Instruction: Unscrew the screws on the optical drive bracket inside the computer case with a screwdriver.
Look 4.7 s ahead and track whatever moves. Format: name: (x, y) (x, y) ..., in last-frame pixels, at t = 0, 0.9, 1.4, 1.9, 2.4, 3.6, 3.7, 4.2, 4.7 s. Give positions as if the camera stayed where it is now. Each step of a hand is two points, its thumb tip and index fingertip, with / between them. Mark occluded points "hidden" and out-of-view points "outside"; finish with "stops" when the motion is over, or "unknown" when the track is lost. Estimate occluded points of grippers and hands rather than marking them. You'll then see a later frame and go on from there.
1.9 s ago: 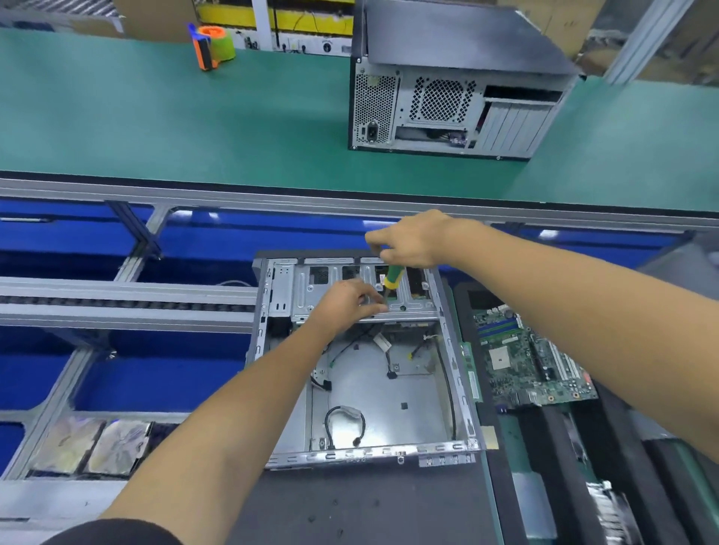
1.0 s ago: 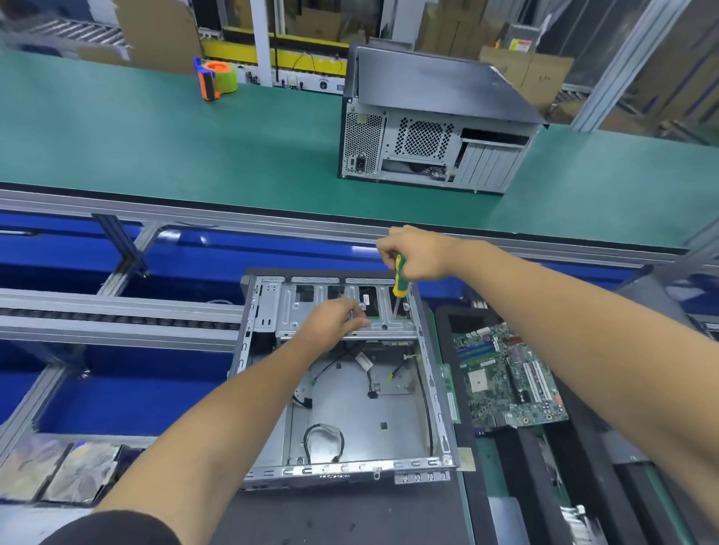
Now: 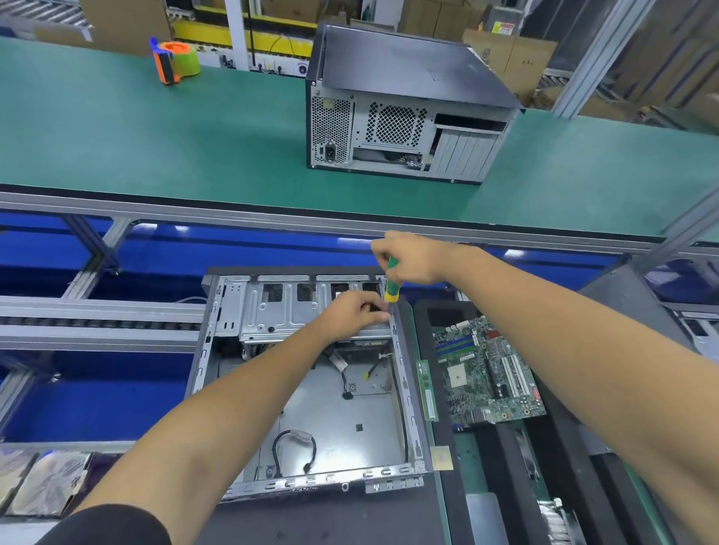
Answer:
right hand: (394, 277)/(389, 267) (388, 276)/(392, 267) (386, 269)/(400, 269) (392, 276)/(402, 271) (392, 277)/(404, 272) (396, 279)/(404, 273) (395, 280)/(402, 274) (404, 285)/(393, 282) (397, 282)/(398, 277)

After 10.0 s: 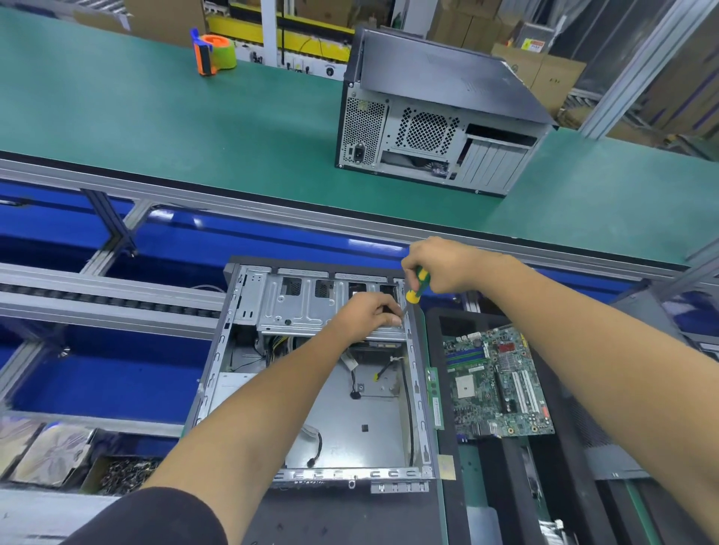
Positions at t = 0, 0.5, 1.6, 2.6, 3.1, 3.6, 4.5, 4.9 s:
green and yellow screwdriver: (415, 293) (414, 293) (411, 298) (415, 298) (420, 303) (404, 304) (409, 298) (411, 296)
right hand: (439, 276)/(421, 288) (417, 275)/(416, 274) (407, 277)/(412, 277) (427, 287)/(423, 288) (429, 297)/(430, 293) (389, 287)/(396, 286) (416, 306)/(402, 312) (406, 280)/(411, 286)

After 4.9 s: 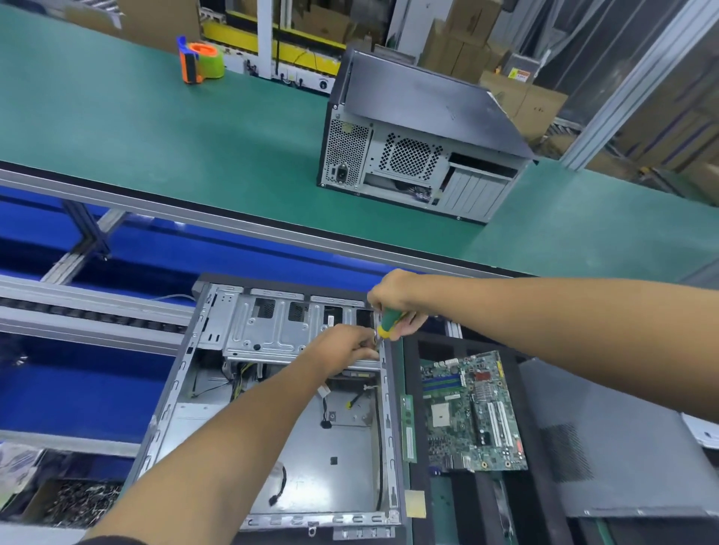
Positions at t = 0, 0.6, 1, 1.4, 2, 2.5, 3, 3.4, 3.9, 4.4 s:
right hand: (381, 309)/(387, 315) (385, 334)/(382, 340) (362, 331)/(350, 317) (382, 316)/(383, 321) (407, 343)/(385, 337) (391, 313)/(394, 316) (384, 352)/(366, 348) (375, 307)/(388, 313) (398, 329)/(384, 335) (390, 311)/(396, 319)

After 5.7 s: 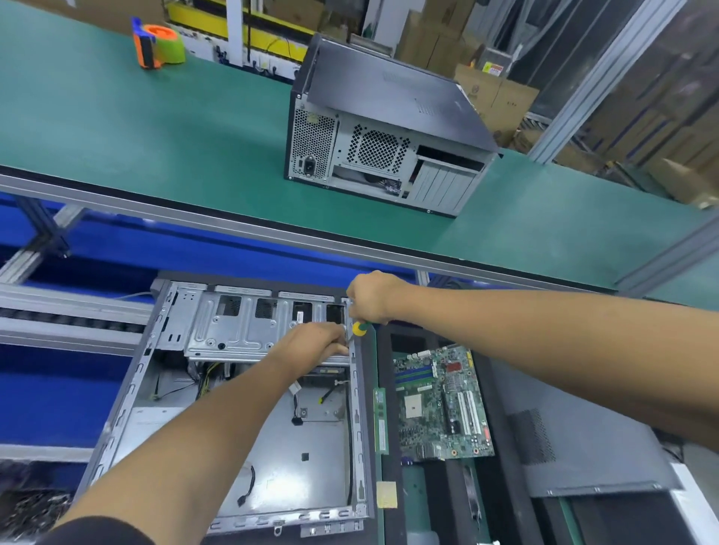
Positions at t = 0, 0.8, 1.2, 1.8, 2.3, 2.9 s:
right hand: (361, 307)/(368, 309) (354, 339)/(333, 337) (360, 303)/(361, 303) (381, 331)/(365, 333) (346, 288)/(359, 285) (374, 329)/(359, 329)

